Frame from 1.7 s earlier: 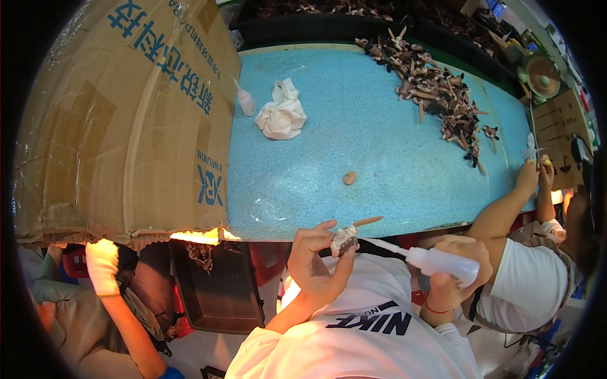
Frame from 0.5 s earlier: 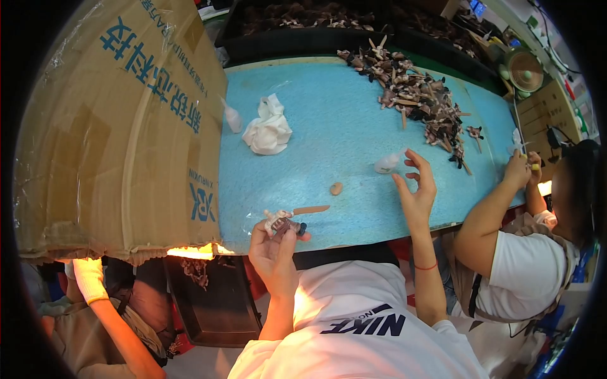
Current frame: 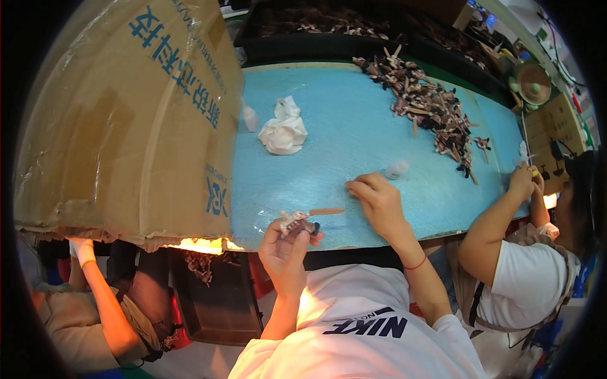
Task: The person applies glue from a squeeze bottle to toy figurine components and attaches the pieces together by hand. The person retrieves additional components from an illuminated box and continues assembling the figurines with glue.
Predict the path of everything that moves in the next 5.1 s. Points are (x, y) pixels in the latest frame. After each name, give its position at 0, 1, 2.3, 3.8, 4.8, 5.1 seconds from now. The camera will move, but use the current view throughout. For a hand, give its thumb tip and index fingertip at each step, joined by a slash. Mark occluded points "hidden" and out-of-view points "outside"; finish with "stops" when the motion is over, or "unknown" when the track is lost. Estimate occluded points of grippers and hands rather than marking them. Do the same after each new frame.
toy figurine body with brown sword: (298, 226) (335, 240) (340, 242) (359, 249) (367, 250) (368, 250)
small beige figurine head: (352, 191) (357, 248) (350, 246) hidden hidden hidden
left hand: (303, 235)/(295, 224) (334, 245)/(326, 237) (331, 246)/(329, 238) (350, 270)/(358, 237) (356, 266)/(367, 236) (359, 264)/(369, 233)
right hand: (357, 194)/(351, 188) (368, 246)/(364, 230) (361, 247)/(364, 240) (373, 261)/(374, 238) (380, 260)/(375, 217) (381, 261)/(376, 220)

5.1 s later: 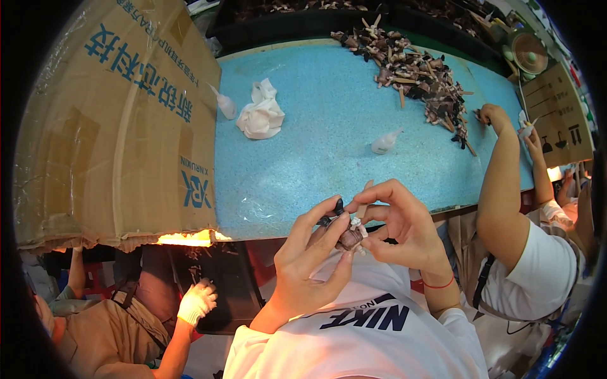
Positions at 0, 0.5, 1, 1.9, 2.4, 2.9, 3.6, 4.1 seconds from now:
toy figurine body with brown sword: (350, 234) (343, 216) (346, 221) (349, 232) (353, 239) (360, 244) (366, 239) (359, 233)
small beige figurine head: hidden (341, 226) (330, 219) hidden hidden hidden hidden hidden
left hand: (343, 249)/(349, 216) (333, 232)/(335, 201) (309, 222)/(346, 212) (335, 245)/(359, 215) (368, 265)/(352, 214) (373, 261)/(356, 221) (370, 248)/(366, 218) (363, 241)/(362, 217)
right hand: (366, 245)/(356, 201) (362, 221)/(367, 179) (356, 243)/(361, 211) (366, 245)/(369, 224) (367, 256)/(381, 213) (367, 260)/(383, 209) (372, 249)/(398, 194) (363, 241)/(387, 192)

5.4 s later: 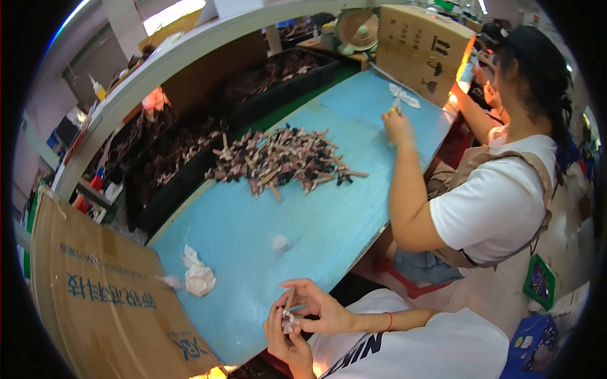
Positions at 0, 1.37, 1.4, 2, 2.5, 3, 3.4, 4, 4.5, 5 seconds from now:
left hand: (295, 326)/(280, 310) (299, 328)/(282, 312) (299, 328)/(282, 312) (275, 346)/(282, 312) (261, 333)/(283, 320) (263, 329)/(281, 318) (269, 326)/(285, 313) stops
right hand: (294, 325)/(283, 286) (304, 328)/(288, 285) (304, 329)/(288, 285) (305, 331)/(295, 279) (302, 332)/(289, 312) (307, 332)/(289, 308) (307, 330)/(291, 306) stops

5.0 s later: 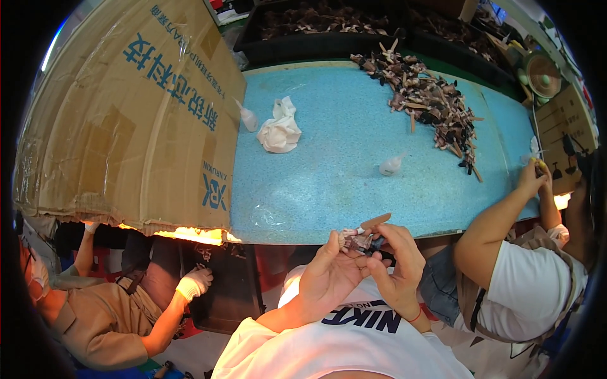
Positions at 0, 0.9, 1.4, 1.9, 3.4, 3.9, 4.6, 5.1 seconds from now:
toy figurine body with brown sword: (359, 242) (350, 252) (338, 233) (342, 232) (345, 232) (346, 232) (346, 236) (353, 241)
left hand: (330, 233)/(358, 238) (350, 270)/(356, 236) (302, 238)/(342, 217) (306, 222)/(346, 211) (308, 224)/(346, 222) (307, 225)/(345, 227) (310, 223)/(356, 218) (312, 236)/(363, 229)
right hand: (364, 260)/(379, 228) (374, 263)/(378, 232) (369, 262)/(371, 232) (374, 258)/(377, 229) (375, 226)/(373, 219) (374, 226)/(373, 219) unknown

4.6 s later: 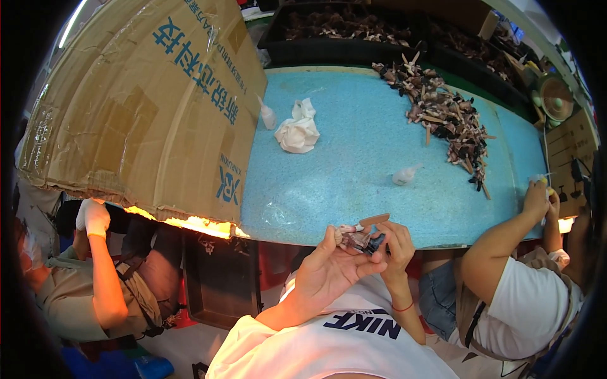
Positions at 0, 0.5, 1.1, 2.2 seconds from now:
toy figurine body with brown sword: (358, 240) (364, 246) (358, 248) (368, 226)
left hand: (323, 224)/(369, 223) (325, 236)/(375, 234) (368, 272)/(366, 225) (327, 209)/(373, 215)

